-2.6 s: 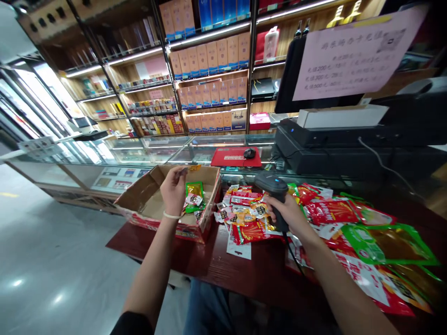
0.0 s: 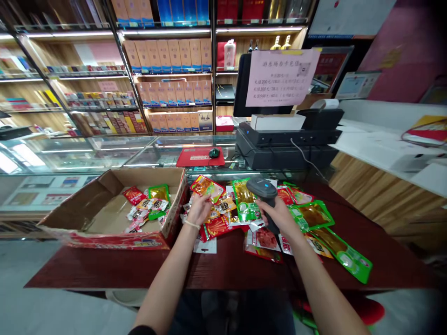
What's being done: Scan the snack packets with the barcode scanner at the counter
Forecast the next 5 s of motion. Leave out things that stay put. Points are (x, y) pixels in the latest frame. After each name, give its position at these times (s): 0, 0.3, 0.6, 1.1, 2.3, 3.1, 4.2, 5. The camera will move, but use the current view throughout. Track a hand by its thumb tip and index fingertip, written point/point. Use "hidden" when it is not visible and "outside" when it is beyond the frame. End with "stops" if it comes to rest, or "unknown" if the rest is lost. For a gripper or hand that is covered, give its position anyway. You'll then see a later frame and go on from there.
black handheld barcode scanner: (265, 196) (252, 200) (242, 204) (248, 202) (240, 194) (271, 204) (248, 207) (256, 199)
red-edged orange snack packet: (207, 188) (205, 190) (206, 190) (212, 190) hidden (149, 195) stops
small yellow and white snack packet: (225, 206) (225, 206) (225, 206) (225, 206) (225, 206) (229, 205) (210, 195) (216, 188)
left hand: (212, 194)/(209, 185) (208, 196)/(204, 190) (209, 197)/(206, 192) (214, 196)/(212, 190) (157, 185)/(160, 182) (227, 212)/(229, 202) (212, 201)/(205, 190) (216, 192)/(212, 182)
right hand: (255, 201)/(263, 205) (242, 205)/(250, 203) (232, 210)/(240, 210) (239, 207)/(246, 208) (229, 199)/(238, 201) (261, 209)/(269, 211) (240, 215)/(248, 211) (245, 205)/(254, 208)

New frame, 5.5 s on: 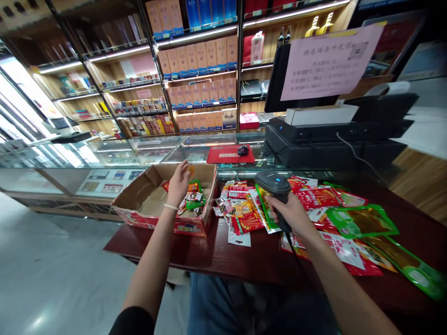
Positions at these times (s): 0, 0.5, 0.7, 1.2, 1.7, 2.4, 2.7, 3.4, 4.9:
black handheld barcode scanner: (276, 193) (277, 193) (293, 193) (334, 204) (335, 204) (316, 202) (305, 204) (299, 207) (295, 193)
small yellow and white snack packet: (190, 171) (189, 181) (188, 185) (187, 193) (187, 193) (187, 193) (187, 193) (187, 193) hidden
green snack packet with clear window: (265, 208) (265, 208) (265, 208) (265, 208) (272, 196) (246, 192) (244, 190) (250, 192) (184, 192)
left hand: (189, 173)/(188, 162) (192, 178)/(195, 176) (208, 175)/(209, 172) (270, 197)/(267, 196) (291, 217)/(278, 200) (239, 193)/(240, 190) (248, 201)/(243, 192) (247, 202)/(244, 196) (201, 183)/(204, 178)
right hand: (264, 196)/(273, 203) (266, 196)/(275, 204) (280, 196)/(289, 203) (319, 205)/(329, 211) (322, 207)/(330, 210) (303, 205)/(310, 210) (292, 209)/(298, 210) (287, 213)/(292, 209) (281, 198)/(290, 206)

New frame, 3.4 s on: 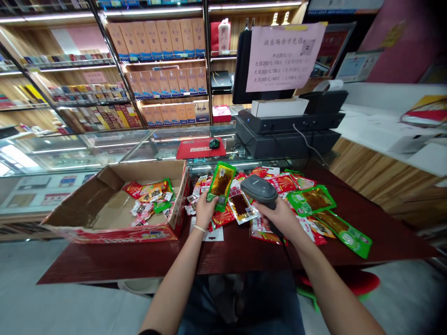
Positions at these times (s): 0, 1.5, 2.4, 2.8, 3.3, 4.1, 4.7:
black handheld barcode scanner: (263, 196) (258, 184) (286, 200) (282, 199) (275, 191) (256, 182) (255, 185)
green snack packet with clear window: (221, 185) (150, 192) stops
white snack packet with red lettering: (240, 205) (240, 205) (238, 201) (239, 202) (224, 189) (211, 170) (209, 176)
left hand: (218, 197)/(216, 191) (164, 183)/(168, 177) (240, 200)/(225, 196) (237, 201)/(227, 201) (219, 185)/(217, 187) (212, 171)/(207, 173) (210, 176)/(205, 178)
right hand: (252, 203)/(257, 199) (246, 190)/(255, 196) (274, 204)/(280, 208) (270, 205)/(279, 211) (264, 196)/(271, 202) (247, 184)/(253, 191) (247, 188)/(250, 191)

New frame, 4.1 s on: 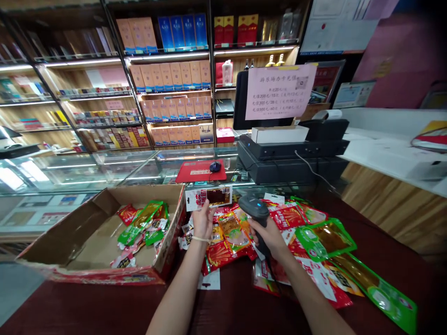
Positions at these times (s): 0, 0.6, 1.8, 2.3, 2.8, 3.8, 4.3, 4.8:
black handheld barcode scanner: (257, 216) (256, 218) (242, 220) (258, 213) (267, 211) (261, 215) (248, 225) (254, 218)
white snack packet with red lettering: (209, 197) (207, 203) (139, 217) stops
orange-yellow snack packet: (230, 226) (230, 226) (230, 226) (230, 226) (230, 226) (216, 210) stops
left hand: (209, 199)/(205, 200) (207, 204)/(203, 206) (148, 216)/(155, 205) (188, 210)/(192, 202) (232, 237)/(226, 214) (211, 211)/(207, 211) (207, 210)/(204, 210) (208, 207)/(206, 207)
right hand: (247, 218)/(253, 225) (246, 222)/(251, 225) (231, 225)/(237, 230) (249, 217)/(255, 221) (258, 214)/(262, 218) (252, 218)/(257, 224) (240, 234)/(242, 230) (245, 221)/(249, 225)

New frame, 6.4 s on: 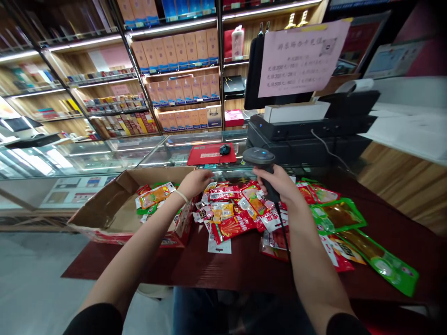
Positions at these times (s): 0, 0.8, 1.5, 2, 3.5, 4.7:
black handheld barcode scanner: (263, 165) (253, 169) (255, 171) (257, 170) (257, 174) (279, 165)
long red snack packet: (224, 193) (228, 183) (205, 160) (206, 161) (185, 194) (185, 194)
long red snack packet: (233, 226) (233, 226) (233, 226) (233, 226) (233, 226) (223, 184)
left hand: (212, 180)/(214, 179) (221, 189)/(217, 190) (215, 167)/(212, 163) (216, 168)/(212, 164) (217, 205)/(221, 201) (226, 185)/(225, 185)
right hand: (252, 171)/(257, 173) (245, 174)/(249, 175) (248, 178)/(252, 174) (248, 179)/(252, 177) (249, 184)/(257, 185) (271, 173)/(274, 174)

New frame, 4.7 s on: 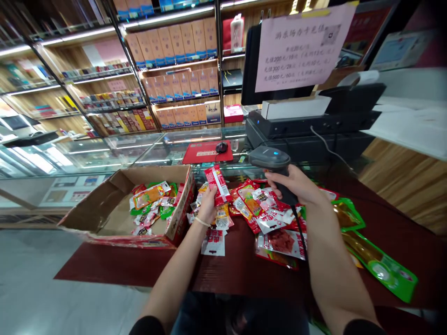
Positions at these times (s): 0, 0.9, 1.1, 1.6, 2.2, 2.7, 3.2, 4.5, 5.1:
black handheld barcode scanner: (273, 166) (262, 174) (264, 168) (229, 183) (246, 206) (257, 231) (254, 226) (248, 230) (250, 223)
long red snack packet: (217, 184) (201, 162) (198, 157) (156, 167) (162, 183) (167, 194) stops
small yellow and white snack packet: (222, 216) (222, 216) (222, 216) (222, 216) (222, 216) (222, 216) (222, 211) (216, 200) (213, 193)
left hand: (220, 186)/(219, 185) (210, 169)/(205, 167) (205, 165)/(202, 162) (159, 178)/(159, 171) (166, 187)/(170, 180) (210, 218)/(213, 212) (222, 215)/(220, 205) (215, 205)/(214, 203) (207, 197)/(208, 188)
right hand: (264, 174)/(268, 175) (253, 187)/(261, 185) (253, 179)/(260, 181) (219, 192)/(224, 191) (234, 212)/(239, 215) (247, 235)/(250, 234) (244, 228)/(249, 230) (237, 239)/(245, 240) (239, 227)/(249, 233)

